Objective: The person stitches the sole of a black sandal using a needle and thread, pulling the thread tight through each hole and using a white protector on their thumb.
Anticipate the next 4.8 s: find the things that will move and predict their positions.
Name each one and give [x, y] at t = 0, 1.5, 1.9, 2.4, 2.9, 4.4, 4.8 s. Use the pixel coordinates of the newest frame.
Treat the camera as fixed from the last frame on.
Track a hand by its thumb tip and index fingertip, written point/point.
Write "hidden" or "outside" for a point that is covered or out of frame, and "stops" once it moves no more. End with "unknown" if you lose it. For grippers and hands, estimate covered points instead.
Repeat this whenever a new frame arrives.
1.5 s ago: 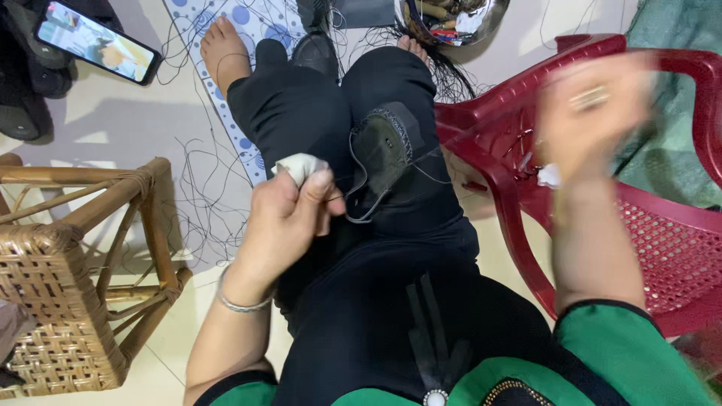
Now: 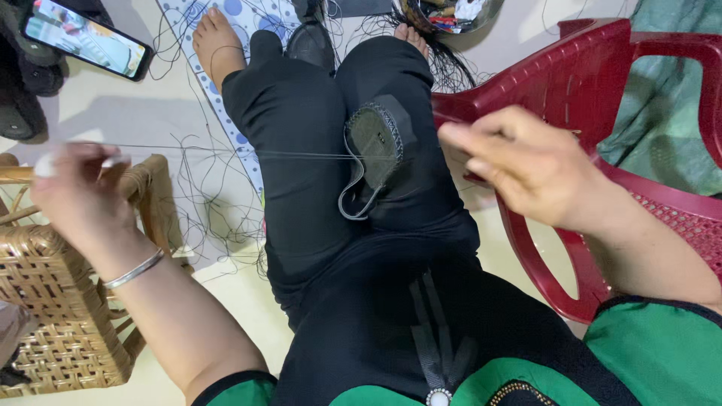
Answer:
black sandal with stitched sole: [375, 152] [381, 143] [382, 147] [384, 146] [381, 138] [380, 147] [380, 147]
stitching awl needle: hidden [411, 147] [411, 149] [412, 151] [398, 145] hidden [493, 132]
dark sewing thread: [259, 152] [375, 151] [386, 162] [399, 176] [396, 174] [435, 152] [442, 139]
left hand: [71, 149]/[85, 160] [375, 165]/[376, 153] [365, 151]/[364, 110] [386, 174]/[375, 130] [387, 160]/[360, 112] [360, 138]/[350, 100] [354, 137]/[344, 103]
right hand: [475, 165]/[453, 131] [423, 148]/[420, 127] [599, 132]/[536, 82] [459, 149]/[420, 146] [440, 148]/[419, 138] [484, 142]/[487, 167] [452, 141]/[449, 152]

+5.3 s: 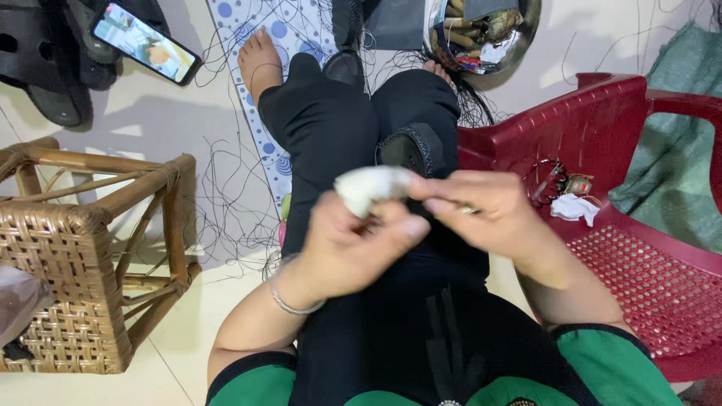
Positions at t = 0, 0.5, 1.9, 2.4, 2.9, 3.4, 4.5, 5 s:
stitching awl needle: [465, 210] hidden hidden [451, 164] [429, 158] [429, 158] hidden [649, 70]
dark sewing thread: [420, 194] [443, 184] [321, 157] hidden hidden hidden hidden [449, 166]
left hand: [417, 214]/[413, 196] [358, 215]/[356, 229] [148, 125]/[157, 141] [430, 184]/[410, 104] [424, 181]/[420, 120] [400, 162]/[409, 148] [396, 177]/[386, 132] [384, 208]/[371, 218]
right hand: [435, 199]/[426, 195] [669, 79]/[680, 65] [507, 170]/[493, 133] [497, 171]/[455, 154] [443, 165]/[445, 148] [443, 162]/[446, 155] [430, 193]/[411, 184] [639, 38]/[636, 30]

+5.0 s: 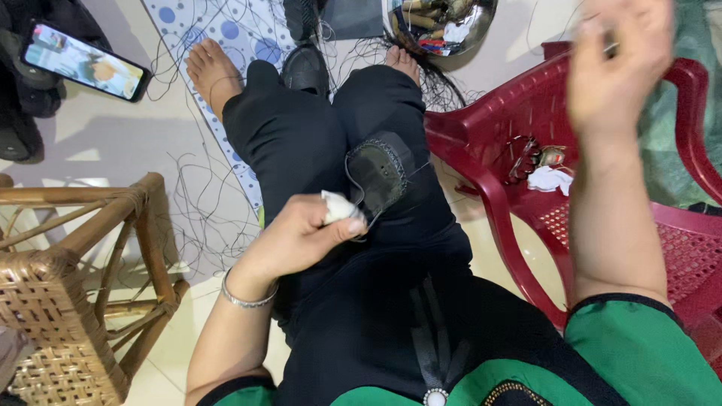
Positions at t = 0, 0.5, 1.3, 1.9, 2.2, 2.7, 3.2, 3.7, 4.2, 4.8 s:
black sandal with stitched sole: [378, 175] [378, 175] [378, 175] [378, 175] [385, 166] [388, 165] [395, 162] [388, 172] [378, 180] [378, 180]
stitching awl needle: [610, 47] hidden hidden [414, 169] [417, 168] [407, 165] [407, 167] hidden hidden [475, 183]
dark sewing thread: [420, 169] [433, 188] [325, 161] [325, 184] [323, 183] [321, 181] [318, 178] [425, 174] [422, 185] [419, 199]
left hand: [357, 224]/[347, 234] [328, 200]/[349, 203] [296, 144]/[255, 140] [168, 145]/[151, 154] [404, 194]/[369, 118] [389, 186]/[367, 146] [391, 186]/[390, 156] [374, 166]/[375, 128] [336, 163]/[340, 143] [336, 162]/[326, 130]
right hand: [598, 15]/[595, 7] [615, 42]/[631, 23] [450, 124]/[444, 162] [450, 178]/[416, 157] [457, 189]/[420, 155] [415, 175]/[407, 149] [439, 177]/[417, 155] [463, 180]/[473, 205] [506, 187]/[507, 205] [448, 198]/[435, 203]

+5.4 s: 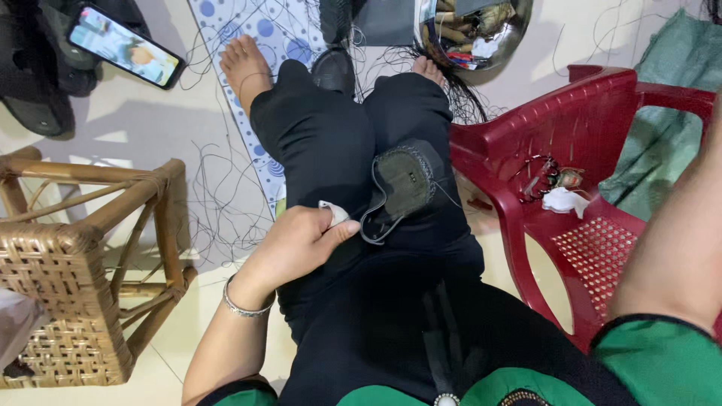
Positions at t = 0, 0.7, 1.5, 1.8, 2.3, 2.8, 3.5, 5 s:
black sandal with stitched sole: [403, 187] [403, 187] [400, 192] [396, 188] [396, 206] [409, 206] [403, 201] [399, 208]
stitching awl needle: hidden hidden [440, 188] [469, 222] [519, 195] [436, 215] [423, 212] [466, 252]
dark sewing thread: [447, 196] [331, 162] [328, 175] [394, 220] [311, 221] [398, 229] hidden [441, 244]
left hand: [356, 225]/[336, 235] [184, 111]/[228, 113] [255, 177]/[223, 164] [366, 229]/[356, 224] [227, 229]/[197, 221] [423, 245]/[397, 171] [399, 240]/[394, 193] [390, 234]/[381, 209]
right hand: [712, 27]/[707, 15] [485, 108]/[483, 145] [425, 196]/[411, 139] [446, 206]/[458, 177] [499, 198]/[512, 152] [476, 225]/[436, 214] [436, 217]/[435, 201] [452, 256]/[426, 248]

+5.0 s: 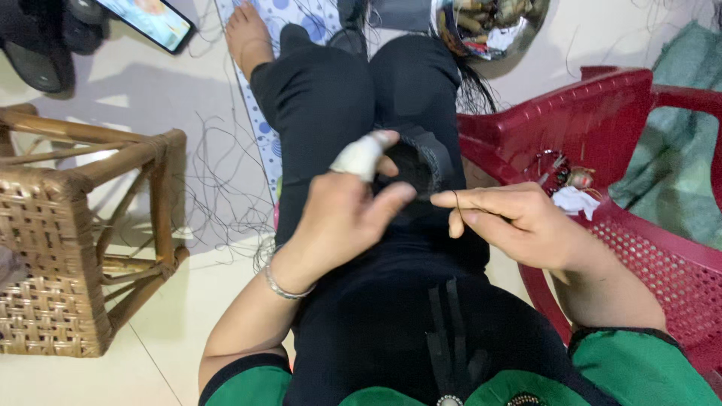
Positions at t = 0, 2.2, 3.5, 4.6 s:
black sandal with stitched sole: [413, 161] [410, 144] [427, 155] [415, 161]
stitching awl needle: [483, 212] [529, 186] [433, 166] [461, 177]
dark sewing thread: [456, 203] [340, 167] hidden hidden
left hand: [401, 190]/[393, 163] [445, 203]/[433, 167] [439, 191]/[425, 122] [405, 181]/[403, 156]
right hand: [467, 217]/[439, 207] [485, 183]/[470, 178] [458, 176]/[459, 157] [521, 187]/[483, 166]

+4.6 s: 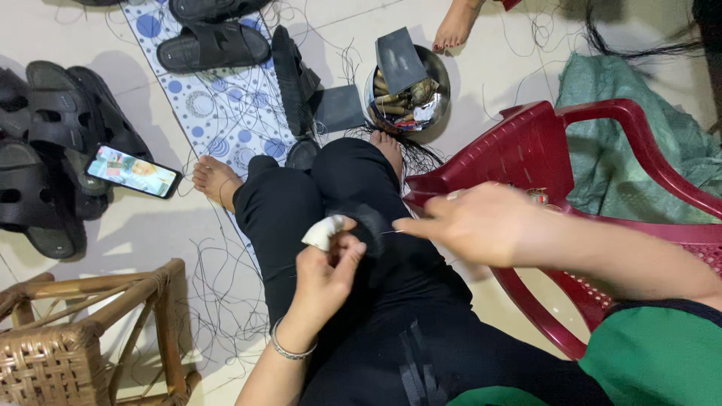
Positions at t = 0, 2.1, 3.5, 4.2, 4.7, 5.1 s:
stitching awl needle: [395, 231] hidden [417, 200] [394, 224] [384, 228] [381, 228]
dark sewing thread: hidden [313, 252] [283, 251] [284, 258] stops
left hand: [360, 247]/[352, 227] [223, 259]/[207, 242] [194, 253]/[205, 266] [385, 246]/[353, 204] [366, 251]/[344, 220] [358, 242]/[360, 230]

